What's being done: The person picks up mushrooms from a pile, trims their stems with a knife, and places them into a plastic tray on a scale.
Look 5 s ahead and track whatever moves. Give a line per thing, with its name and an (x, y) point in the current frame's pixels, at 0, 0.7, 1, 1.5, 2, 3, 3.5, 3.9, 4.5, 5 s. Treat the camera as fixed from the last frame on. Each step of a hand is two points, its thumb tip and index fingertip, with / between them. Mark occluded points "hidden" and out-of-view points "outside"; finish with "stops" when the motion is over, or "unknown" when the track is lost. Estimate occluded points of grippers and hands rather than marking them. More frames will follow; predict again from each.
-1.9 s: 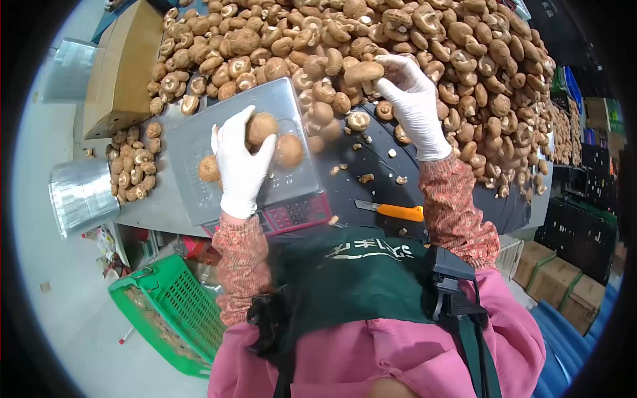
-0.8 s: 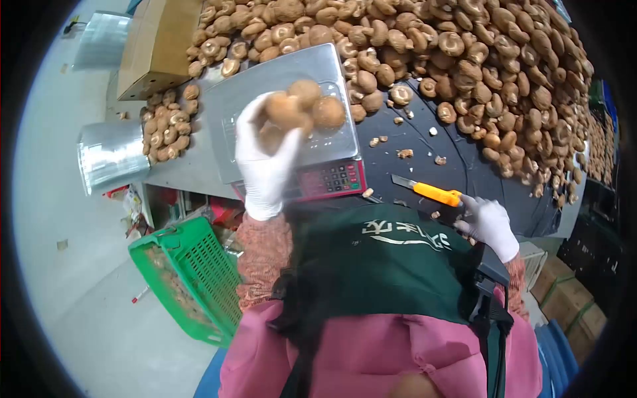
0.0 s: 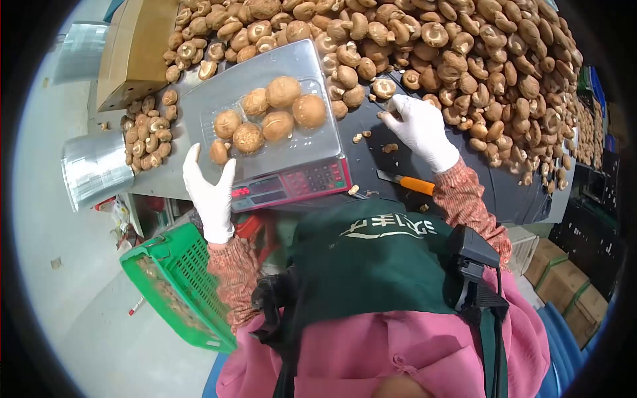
brown mushroom: hidden hidden (404, 37) (398, 99) (387, 111) (204, 123) (216, 119) (216, 114) (218, 106) (218, 106)
brown mushroom: hidden hidden hidden hidden (432, 33) (328, 117) (239, 121) (241, 122) (237, 120) (233, 125)
left hand: (229, 161)/(202, 146) (329, 140)/(330, 113) (364, 118)/(362, 93) (407, 120)/(393, 77) (393, 121)/(384, 80) (213, 133)/(181, 126) (216, 123)/(199, 112) (204, 117)/(192, 102) (147, 157)/(150, 140) (248, 123)/(210, 110)
right hand: (386, 115)/(395, 112) (399, 39)/(412, 32) (420, 44)/(410, 34) (434, 82)/(432, 72) (436, 26)/(446, 26) (338, 116)/(332, 101) (255, 123)/(246, 109) (264, 128)/(255, 109) (373, 105)/(359, 91) (380, 115)/(371, 102)

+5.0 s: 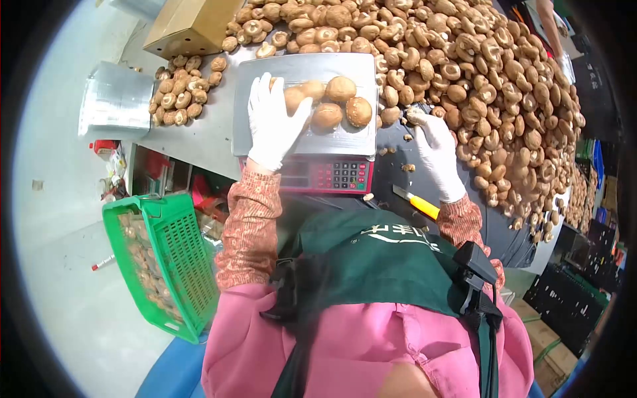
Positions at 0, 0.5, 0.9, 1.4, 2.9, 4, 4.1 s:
brown mushroom: (294, 99) (297, 105) (300, 105) (318, 114) stops
left hand: (305, 103)/(278, 78) (271, 86)/(254, 67) (305, 117)/(296, 93) (317, 130)/(318, 111) (244, 98)/(231, 82) (207, 113)/(201, 98) (198, 122)/(193, 110)
right hand: (417, 129)/(414, 118) (411, 132)/(406, 120) (334, 133)/(328, 118) (346, 141)/(339, 135) (413, 109)/(407, 97) (423, 103)/(420, 88) (428, 107)/(424, 94)

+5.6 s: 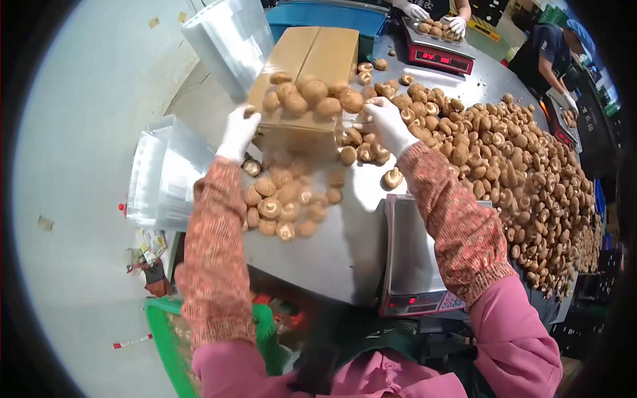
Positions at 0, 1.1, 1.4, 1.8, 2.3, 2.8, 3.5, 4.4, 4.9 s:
clear plastic tray: (307, 103) (317, 54) stops
clear plastic tray: hidden (241, 212) (444, 256) (460, 257) stops
brown mushroom: hidden hidden hidden hidden hidden (541, 238) (503, 248) (468, 266) (468, 266)
brown mushroom: hidden hidden hidden hidden hidden (541, 253) (526, 257) (488, 260) (488, 260)
brown mushroom: hidden hidden hidden hidden hidden hidden (548, 281) (532, 287) (548, 273)
left hand: (258, 113)/(257, 108) (205, 227)/(202, 221) (422, 289)/(432, 289) (480, 298)/(488, 281) (537, 251)/(532, 236) (542, 228)/(543, 234) (507, 256)/(502, 233) (523, 277)/(528, 265) (526, 286)/(530, 265)
right hand: (364, 105)/(365, 102) (559, 291)/(560, 281) (539, 298)/(537, 289) (524, 275)/(521, 267) (539, 251)/(545, 250) (547, 261)/(543, 253) (531, 267)/(533, 250) (518, 295)/(518, 285) (536, 274)/(539, 267)

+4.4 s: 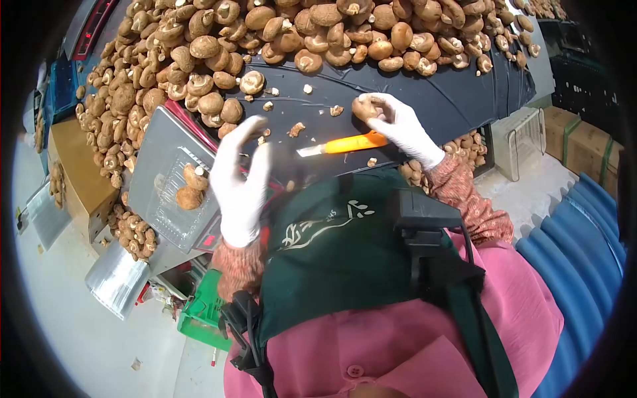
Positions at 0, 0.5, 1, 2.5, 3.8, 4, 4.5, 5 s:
brown mushroom: (366, 107) (310, 113) (302, 115) (189, 176) (201, 173) stops
brown mushroom: hidden hidden (368, 7) (195, 154) stops
brown mushroom: hidden hidden hidden hidden (165, 144) (171, 148) (161, 152) (159, 155)
left hand: (265, 148)/(256, 121) (325, 128)/(296, 92) (311, 129)/(289, 94) (168, 198)/(149, 194) (184, 151)/(153, 134) (194, 150)/(154, 139) (174, 156)/(148, 141) (165, 162)/(151, 143)
right hand: (368, 122)/(365, 99) (352, 81)/(353, 62) (372, 3)/outside (190, 113)/(176, 103) (170, 146)/(175, 122) (177, 147)/(177, 136) (227, 100)/(228, 94) (203, 50)/(200, 34)

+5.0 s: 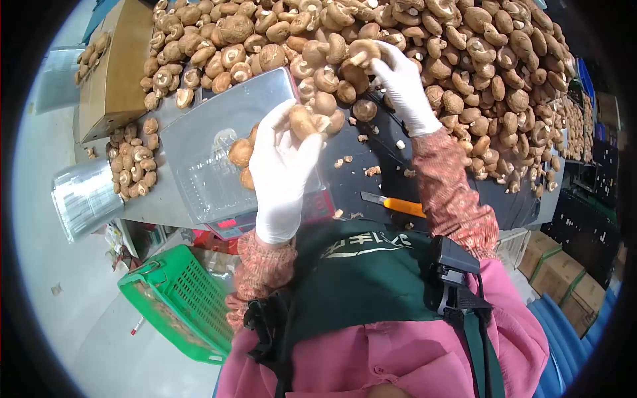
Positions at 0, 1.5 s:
brown mushroom: (304, 122) (242, 195)
brown mushroom: (362, 52) (250, 159)
left hand: (315, 137)/(296, 103) (223, 211)/(238, 179)
right hand: (371, 61)/(370, 44) (388, 222)/(390, 193)

